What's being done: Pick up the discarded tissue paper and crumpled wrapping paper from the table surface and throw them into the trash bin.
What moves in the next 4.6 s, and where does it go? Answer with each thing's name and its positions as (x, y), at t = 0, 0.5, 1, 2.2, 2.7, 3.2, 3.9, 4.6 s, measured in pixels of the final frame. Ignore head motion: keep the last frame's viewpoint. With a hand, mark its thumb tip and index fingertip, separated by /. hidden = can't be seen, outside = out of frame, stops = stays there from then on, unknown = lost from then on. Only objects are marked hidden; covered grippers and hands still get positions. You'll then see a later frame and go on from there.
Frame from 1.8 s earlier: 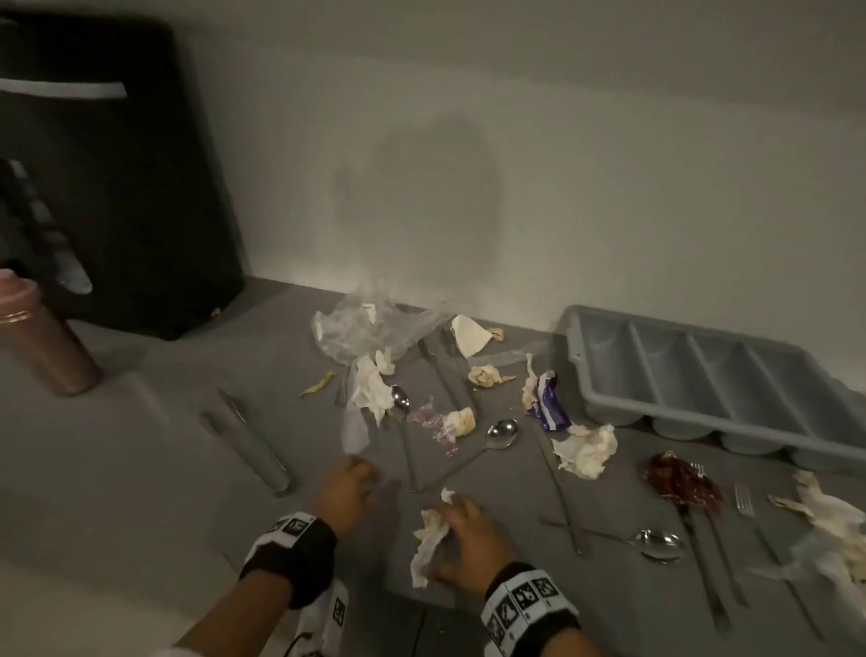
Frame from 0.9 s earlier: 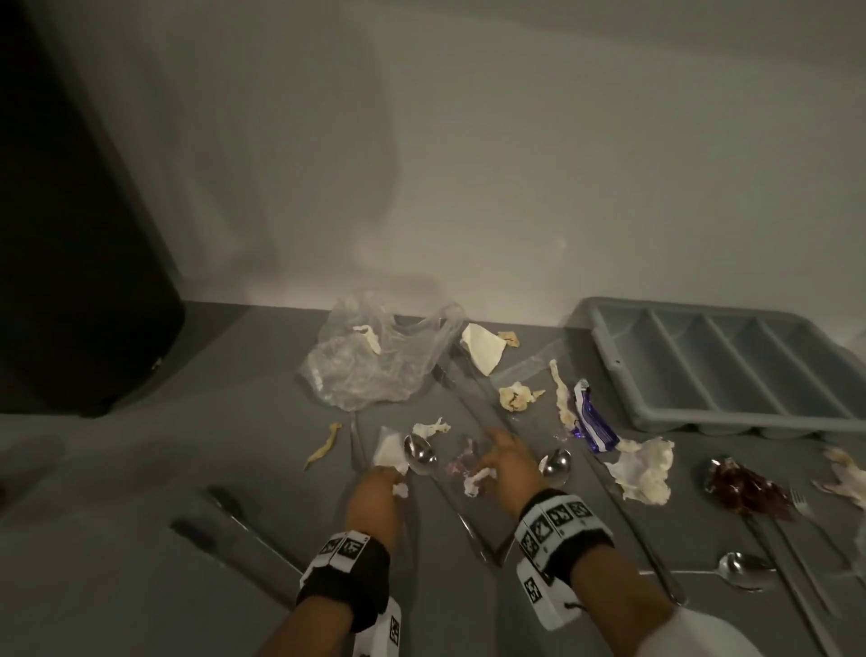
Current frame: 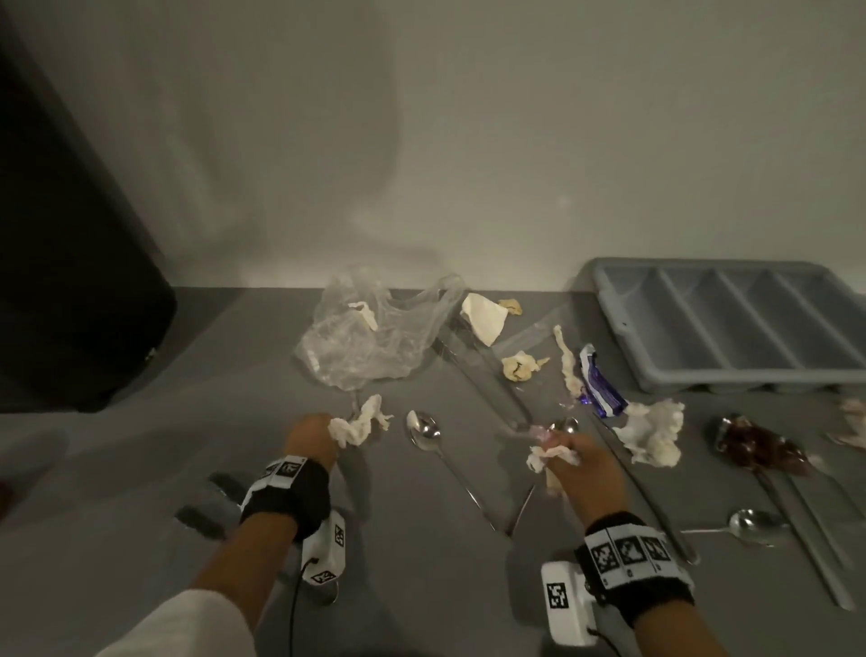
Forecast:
white tissue piece: (552, 458) outside outside hidden hidden hidden hidden hidden
crumpled white tissue: (353, 428) (733, 522) outside hidden hidden hidden hidden hidden
yellowish tissue wad with pink wrapper: (544, 436) outside hidden hidden hidden hidden hidden hidden
small white tissue scrap: (379, 416) (475, 423) (475, 423) (475, 423) (475, 423) (475, 423) (497, 447) (554, 382)
crumpled cream tissue wad: (652, 431) (652, 431) (652, 431) (652, 431) (652, 431) (652, 431) (636, 427) (741, 478)
left hand: (336, 436)/(333, 439) (686, 520)/(681, 508) outside unknown
right hand: (546, 455)/(542, 451) (862, 646)/outside outside unknown

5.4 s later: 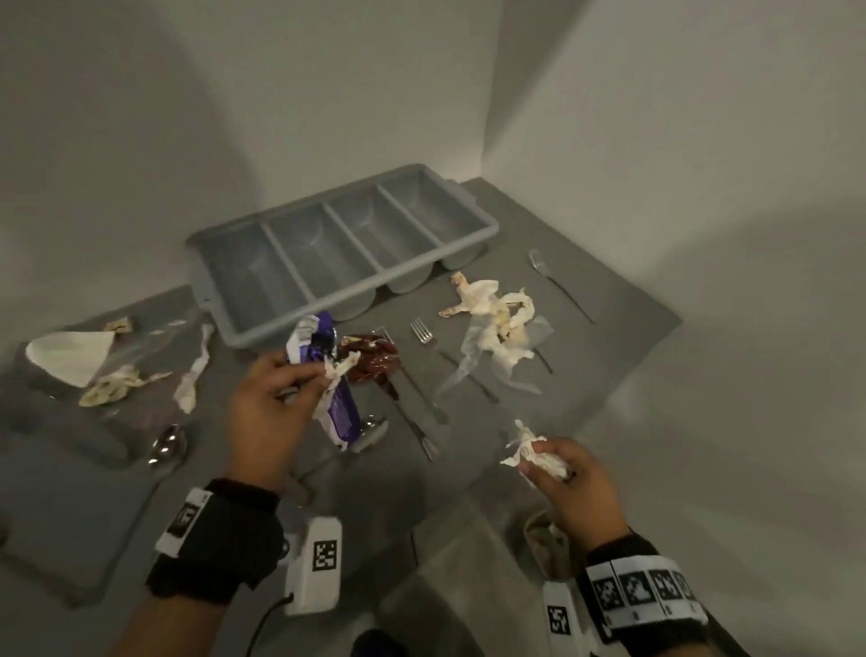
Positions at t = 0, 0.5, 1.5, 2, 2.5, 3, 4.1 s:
small white tissue scrap: (340, 367) (616, 495) hidden hidden hidden hidden hidden
crumpled cream tissue wad: (536, 454) (728, 568) (571, 510) hidden hidden hidden hidden
purple wrapper: (329, 383) (596, 508) hidden hidden hidden hidden hidden
dark red foil wrapper: (371, 356) (371, 356) (371, 356) (371, 356) (371, 356) (343, 365) (504, 419)
small stained yellow tissue: (115, 386) (115, 386) (115, 386) (115, 386) (115, 386) (115, 386) (152, 345)
left hand: (326, 377)/(327, 359) (615, 496)/(614, 482) unknown
right hand: (519, 473)/(526, 459) (729, 561)/(738, 561) unknown

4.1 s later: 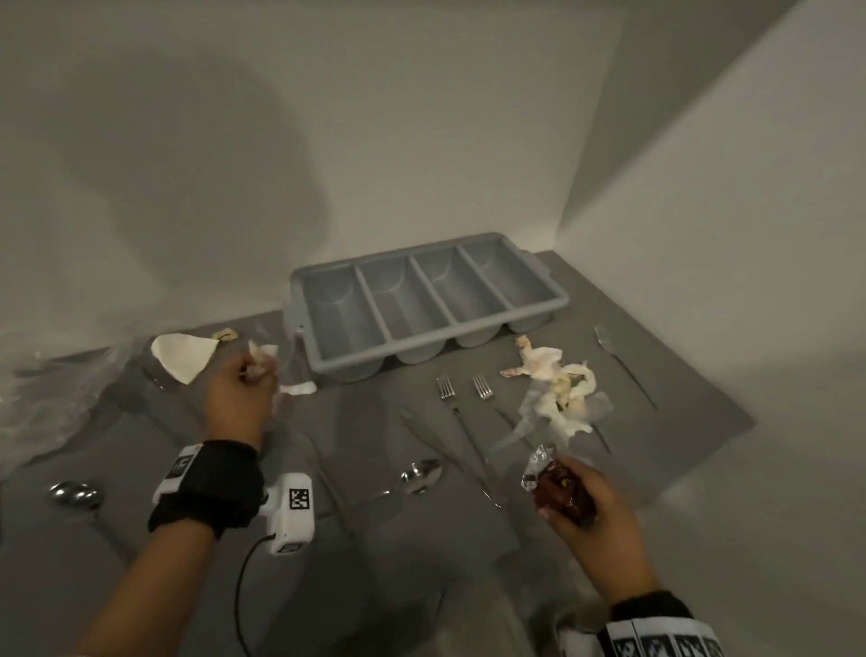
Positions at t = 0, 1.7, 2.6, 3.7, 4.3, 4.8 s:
white tissue with translucent strip: (556, 416) (556, 416) (556, 416) (630, 385) (705, 431) (728, 456)
pink-stained tissue: (536, 360) (536, 360) (536, 360) (540, 360) (557, 359) (574, 404)
curled yellowish tissue: (575, 385) (575, 385) (575, 385) (575, 385) (583, 385) (592, 419)

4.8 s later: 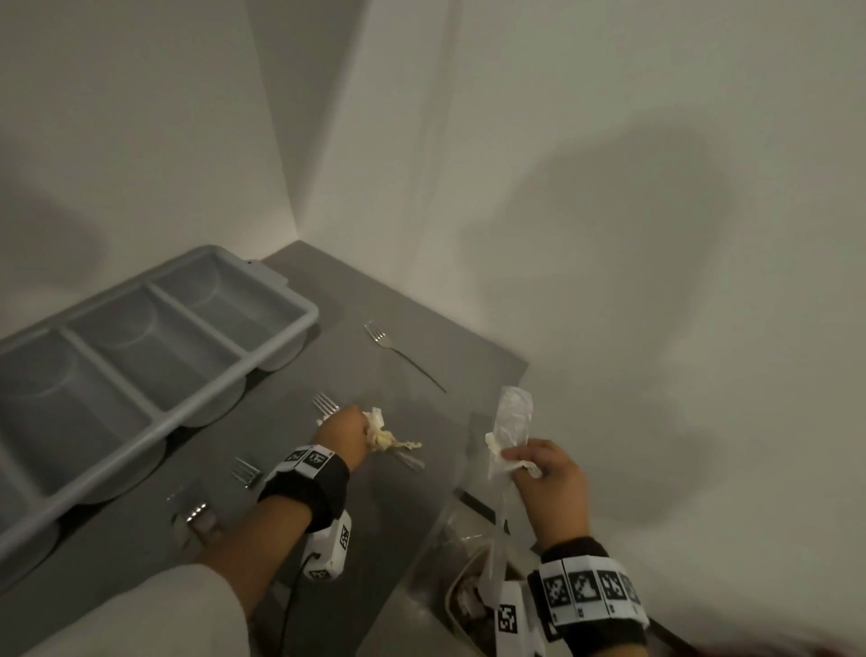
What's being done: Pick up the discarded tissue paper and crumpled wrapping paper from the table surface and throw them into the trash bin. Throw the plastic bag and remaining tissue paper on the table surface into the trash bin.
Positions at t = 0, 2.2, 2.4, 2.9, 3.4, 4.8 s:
white tissue with translucent strip: (507, 444) hidden (497, 587) hidden hidden hidden

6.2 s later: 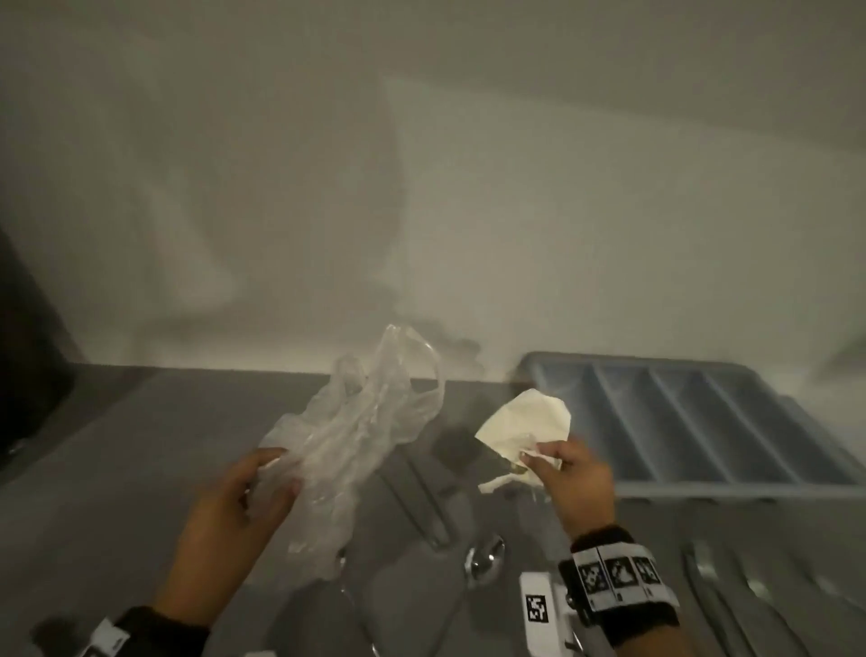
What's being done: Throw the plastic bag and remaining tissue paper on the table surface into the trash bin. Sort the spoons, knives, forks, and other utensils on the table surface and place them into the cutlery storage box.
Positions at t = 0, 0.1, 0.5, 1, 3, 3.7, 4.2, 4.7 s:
twisted tissue strip: (507, 481) (588, 556) outside hidden hidden hidden hidden hidden
clear plastic bag: (345, 447) (421, 457) outside outside outside hidden hidden hidden
triangular cream paper: (524, 424) (618, 493) outside outside hidden hidden hidden hidden
metal table knife: (561, 616) (561, 616) (561, 616) (561, 616) (561, 616) (561, 616) (553, 585) (550, 574)
left hand: (313, 486)/(301, 469) (399, 490)/(390, 471) outside/(799, 626) outside unknown
right hand: (525, 461)/(526, 456) (612, 536)/(624, 538) outside unknown

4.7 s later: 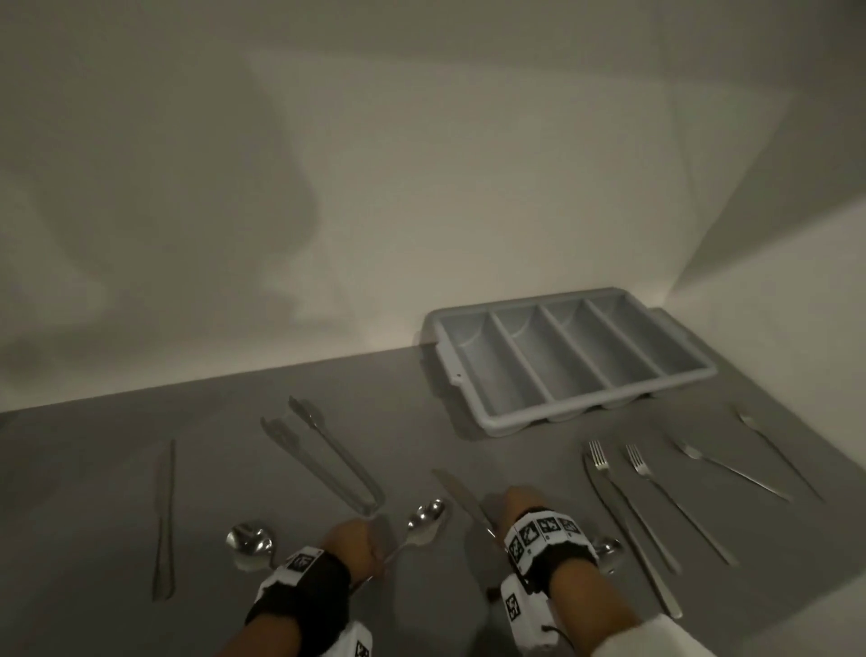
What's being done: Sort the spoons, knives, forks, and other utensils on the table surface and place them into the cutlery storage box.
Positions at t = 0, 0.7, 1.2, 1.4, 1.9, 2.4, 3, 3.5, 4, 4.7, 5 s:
oval metal spoon: (406, 541) (457, 451) (495, 362) (495, 372) (495, 366) (495, 366) (495, 366) (495, 366) (495, 366) hidden hidden
round metal soup spoon: (605, 555) (605, 555) (605, 555) (605, 555) (605, 555) (605, 555) (598, 559) (570, 441) (505, 366) (522, 344) (520, 347)
metal table knife: (471, 505) (612, 407) (676, 405) (683, 407) (572, 345) (530, 365) (540, 367) stops
metal table knife: (629, 535) (629, 535) (629, 535) (629, 535) (629, 535) (629, 535) (622, 522) (624, 453) (676, 409) (543, 355) (563, 363)
left hand: (383, 569)/(387, 573) (444, 489)/(448, 498) (509, 386)/(501, 378) (515, 395)/(503, 400) (534, 404)/(552, 388) (546, 548)/(534, 534) (548, 574)/(550, 570) (540, 478)/(551, 474) (506, 395)/(495, 389) (531, 379)/(537, 379) (532, 377)/(534, 378)
right hand: (497, 520)/(500, 507) (633, 452)/(629, 451) (699, 452)/(710, 419) (704, 456)/(721, 416) (594, 375)/(579, 361) (553, 385)/(541, 380) (620, 535)/(640, 530) (640, 494)/(654, 499) (696, 449)/(708, 436) (556, 378)/(547, 371) (590, 375)/(576, 362)

